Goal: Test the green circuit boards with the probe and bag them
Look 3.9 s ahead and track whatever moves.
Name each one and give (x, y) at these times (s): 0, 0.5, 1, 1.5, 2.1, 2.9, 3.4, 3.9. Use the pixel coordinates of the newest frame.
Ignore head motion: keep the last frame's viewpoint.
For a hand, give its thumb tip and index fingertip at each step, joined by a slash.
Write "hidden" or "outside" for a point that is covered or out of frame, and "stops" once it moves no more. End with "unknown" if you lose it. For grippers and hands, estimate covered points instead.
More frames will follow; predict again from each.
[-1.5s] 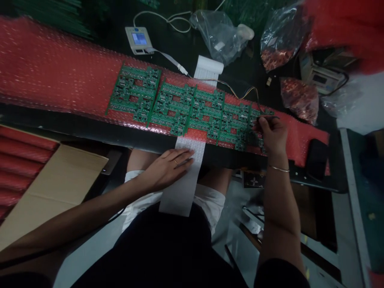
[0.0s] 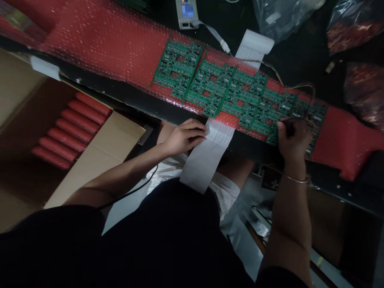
test probe with thin multicolored wires: (286, 120) (286, 120) (287, 120) (295, 120) (299, 120) (290, 117) (276, 112) (274, 112)
left hand: (206, 139)/(207, 138) (201, 146)/(208, 139) (203, 140)/(203, 141) (245, 131)/(245, 135) (270, 134)/(269, 136) (261, 136)/(275, 126) (210, 130)/(212, 128) (206, 141)/(207, 139)
right hand: (278, 122)/(279, 126) (279, 124)/(280, 127) (279, 124)/(281, 128) (289, 120)/(285, 123) (294, 120)/(287, 121) (286, 120)/(281, 118) (271, 114)/(265, 115) (269, 115)/(268, 113)

